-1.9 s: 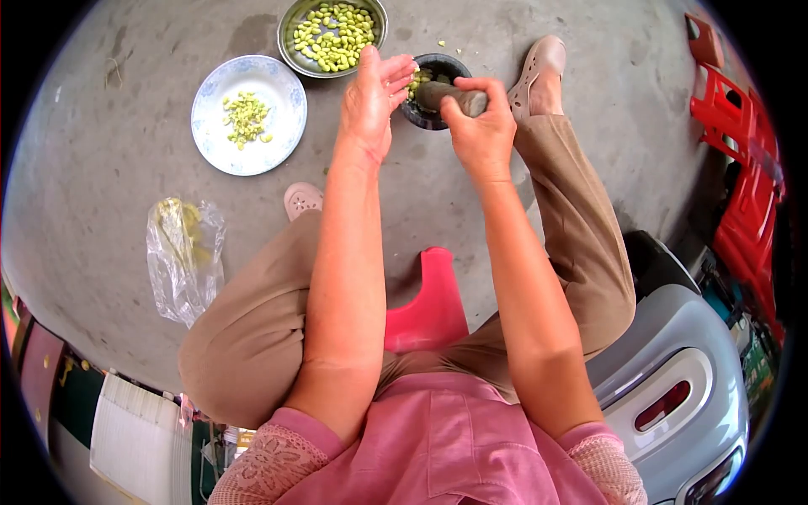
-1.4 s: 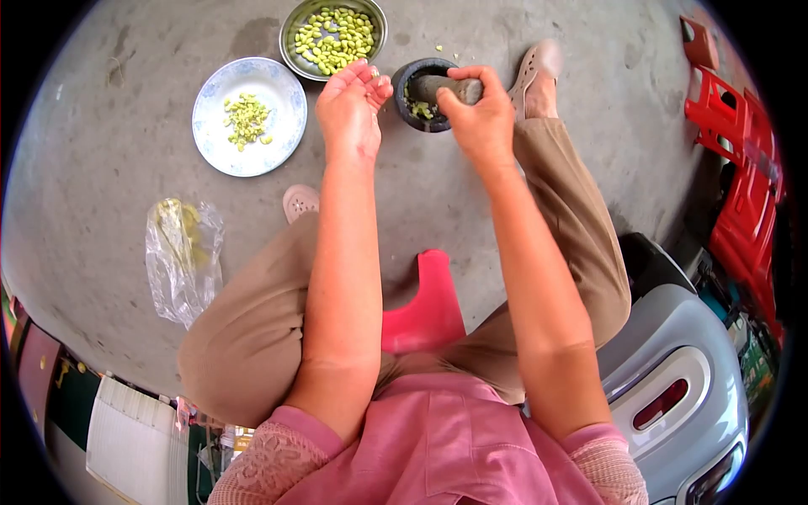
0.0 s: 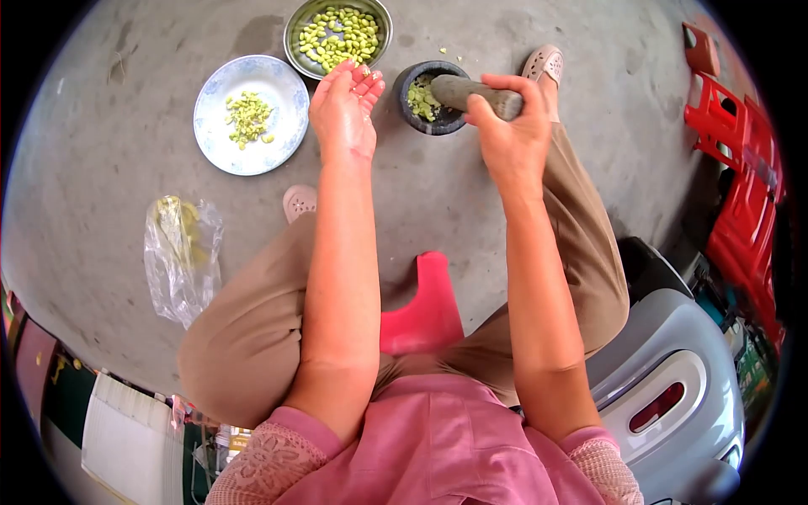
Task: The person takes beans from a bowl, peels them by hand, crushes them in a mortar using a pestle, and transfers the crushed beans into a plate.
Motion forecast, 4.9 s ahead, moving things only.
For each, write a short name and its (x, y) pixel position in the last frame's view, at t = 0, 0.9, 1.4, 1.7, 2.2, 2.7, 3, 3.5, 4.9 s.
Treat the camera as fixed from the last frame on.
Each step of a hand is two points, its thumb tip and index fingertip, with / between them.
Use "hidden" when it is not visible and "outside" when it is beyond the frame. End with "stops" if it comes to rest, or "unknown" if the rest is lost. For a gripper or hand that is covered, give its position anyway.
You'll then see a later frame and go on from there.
gray stone pestle: (475, 97) (453, 103) (453, 101) (453, 100) (457, 102) (522, 113) (522, 113) (470, 99) (514, 113)
handful of green beans: hidden hidden hidden (324, 28) (367, 22) (431, 113) (415, 106) (379, 96) (430, 107)
left hand: (347, 73)/(352, 65) (359, 33)/(338, 13) (350, 40)/(355, 24) (327, 14)/(330, 9) outside (420, 96)/(435, 100) (416, 84)/(422, 85) (366, 69)/(378, 63) (427, 82)/(435, 91)
right hand: (473, 101)/(487, 88) (453, 106)/(468, 96) (452, 105)/(468, 95) (453, 105)/(468, 93) (455, 104)/(469, 94) (523, 116)/(540, 106) (524, 115)/(543, 104) (469, 101)/(485, 89) (520, 113)/(536, 102)

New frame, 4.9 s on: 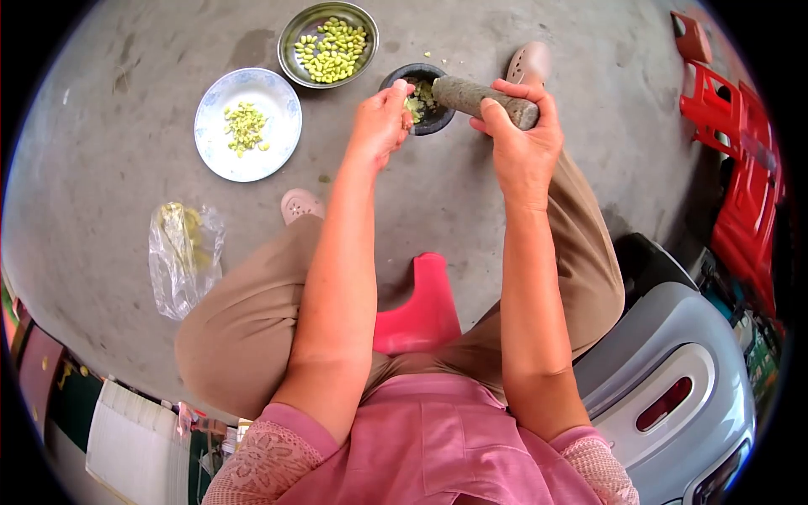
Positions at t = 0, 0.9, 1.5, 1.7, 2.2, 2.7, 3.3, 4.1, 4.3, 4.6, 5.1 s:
gray stone pestle: (484, 104) (483, 95) (436, 96) (468, 107) (433, 97) (435, 105) (455, 99) (486, 92) (431, 95) (479, 98) (433, 98)
handful of green beans: (409, 107) (408, 118) (378, 96) (397, 105) (375, 100) (380, 98) (388, 97) (365, 101) (369, 98) (404, 95) hidden
left hand: (403, 83)/(415, 91) (410, 96)/(414, 93) (376, 83)/(377, 74) (402, 98)/(401, 86) (366, 80)/(373, 73) (368, 79)/(377, 69) (377, 75)/(387, 71) (358, 76)/(366, 71) (364, 81)/(366, 68) (376, 63)/(404, 68) (361, 81)/(372, 82)
right hand: (489, 103)/(504, 91) (490, 95)/(505, 85) (435, 96)/(452, 83) (473, 106)/(486, 96) (431, 92)/(445, 82) (434, 104)/(449, 93) (455, 101)/(470, 88) (490, 92)/(507, 78) (427, 91)/(440, 79) (483, 98)/(496, 85) (432, 96)/(446, 85)

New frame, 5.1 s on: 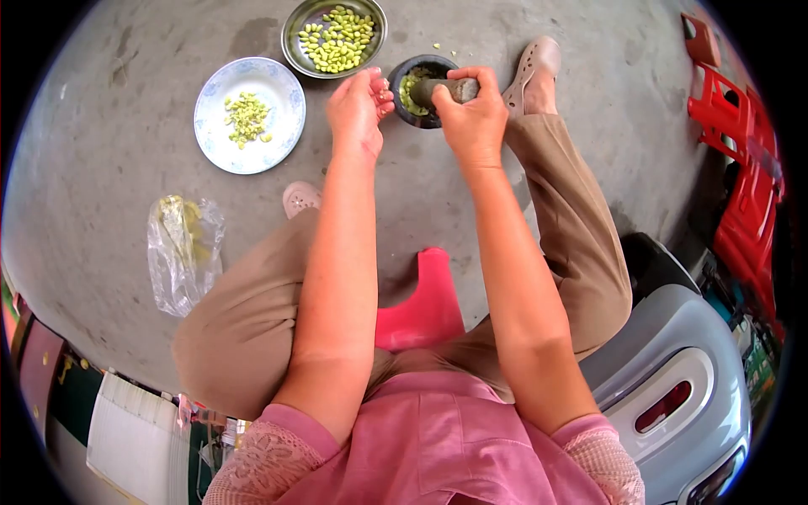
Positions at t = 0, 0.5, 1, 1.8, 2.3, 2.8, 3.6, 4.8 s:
gray stone pestle: (444, 91) (456, 83) (445, 84) (478, 84) (460, 85) (440, 89) (443, 96) (443, 86)
left hand: (369, 72)/(380, 72) (387, 88)/(385, 82) (390, 88)/(387, 90) stops
right hand: (444, 89)/(458, 78) (457, 88)/(472, 74) (443, 86)/(459, 74) (478, 83)/(495, 67) (463, 84)/(479, 68) (437, 92)/(450, 78) stops

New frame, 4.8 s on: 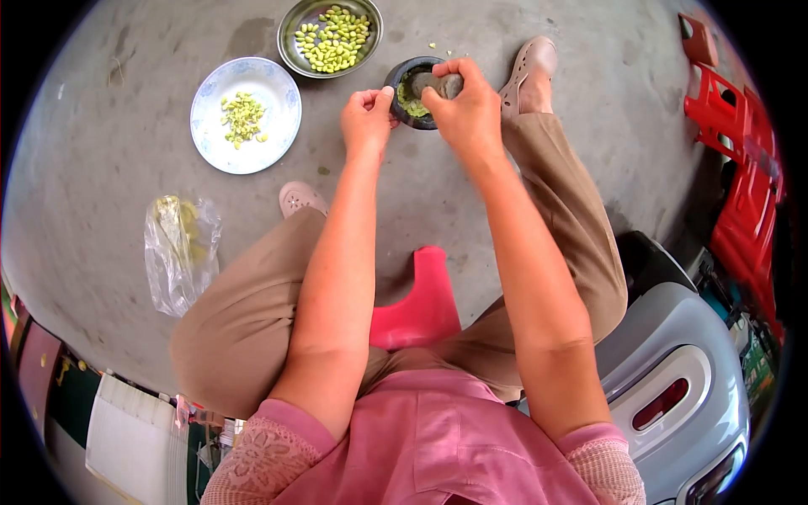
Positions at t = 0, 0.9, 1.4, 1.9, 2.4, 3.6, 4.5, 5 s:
gray stone pestle: (438, 86) (607, 136) (623, 142) (645, 128) (619, 125) (584, 126) (577, 127) (606, 120)
clump of crushed beans: (410, 101) (410, 101) (343, 99) (284, 104) (237, 111) stops
left hand: (388, 85)/(386, 91) (450, 116)/(435, 95) (443, 128)/(439, 99) (455, 135)/(430, 115) (242, 69)/(247, 92) (195, 102)/(215, 111) (198, 98)/(208, 108) (235, 104)/(227, 90)
right hand: (434, 90)/(445, 76) (650, 154)/(655, 132) (661, 170)/(663, 142) (676, 159)/(681, 133) (649, 144)/(658, 121) (617, 146)/(633, 120) (607, 145)/(621, 117) (632, 139)/(644, 114)

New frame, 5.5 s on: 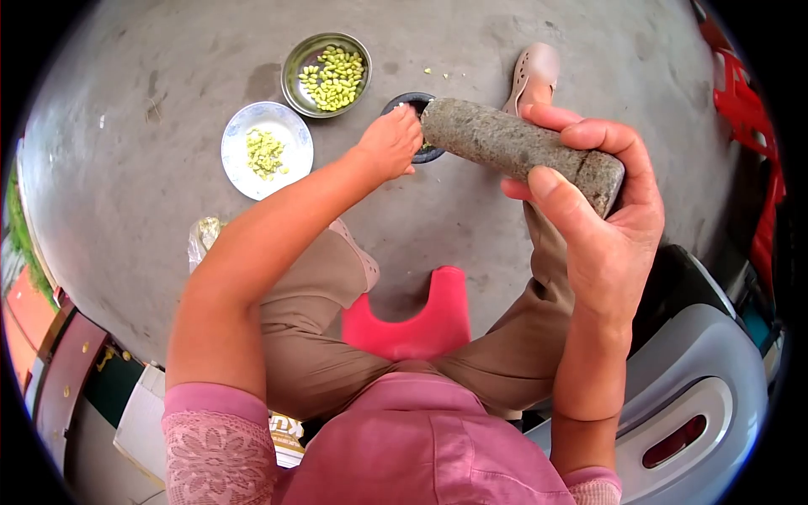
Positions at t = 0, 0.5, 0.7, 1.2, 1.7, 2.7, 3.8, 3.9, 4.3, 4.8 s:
gray stone pestle: (520, 150) (525, 151) (522, 151) (481, 150) (472, 158) (470, 144) (578, 155) (584, 157) (595, 170) (571, 158)
handful of green beans: hidden hidden hidden hidden hidden (314, 84) (400, 133) (401, 135) (403, 130) (390, 149)
left hand: (418, 166)/(422, 128) (405, 150)/(415, 151) (378, 155)/(380, 151) (272, 161)/(277, 146) (310, 106)/(307, 91) (319, 75)/(319, 69) (407, 124)/(406, 111) (407, 123)/(408, 111) (404, 126)/(404, 113) (397, 141)/(399, 125)
right hand: (545, 172)/(567, 135) (545, 173)/(567, 136) (548, 171)/(567, 137) (512, 168)/(532, 132) (504, 179)/(529, 140) (497, 168)/(522, 131) (577, 162)/(587, 126) (576, 164)/(586, 127) (602, 169)/(623, 146) (571, 163)/(579, 127)

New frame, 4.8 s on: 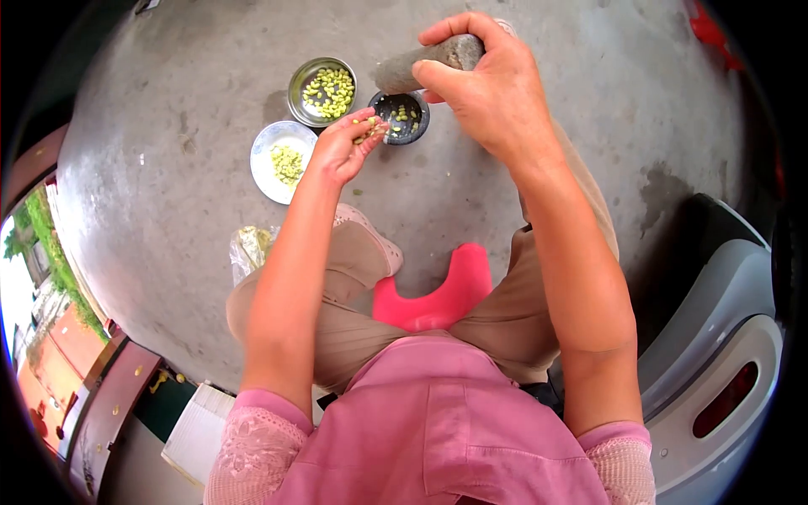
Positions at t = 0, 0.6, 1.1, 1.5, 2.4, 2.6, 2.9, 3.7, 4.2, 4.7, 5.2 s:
gray stone pestle: (427, 66) (395, 114) (392, 117) (389, 123) (385, 121) (397, 116) (385, 119) (387, 111) (391, 115) (417, 109) (427, 110)
handful of green beans: (367, 130) (235, 154) (177, 161) (178, 154) (183, 154) (184, 152) (181, 156) (211, 141) (237, 137) (335, 137) (359, 135)
left hand: (369, 122)/(372, 112) (216, 146)/(224, 124) (156, 150)/(155, 147) (154, 140)/(153, 138) (159, 137)/(161, 127) (160, 136)/(161, 126) (155, 137)/(156, 128) (192, 129)/(203, 112) (215, 116)/(234, 99) (335, 131)/(343, 111) (352, 129)/(360, 117)
right hand: (421, 67)/(428, 45) (396, 119)/(403, 100) (390, 119)/(398, 102) (389, 123)/(396, 108) (382, 118)/(390, 105) (396, 117)/(403, 106) (380, 120)/(387, 107) (387, 113)/(396, 96) (391, 115)/(399, 101) (418, 110)/(429, 96) (427, 110)/(439, 97)

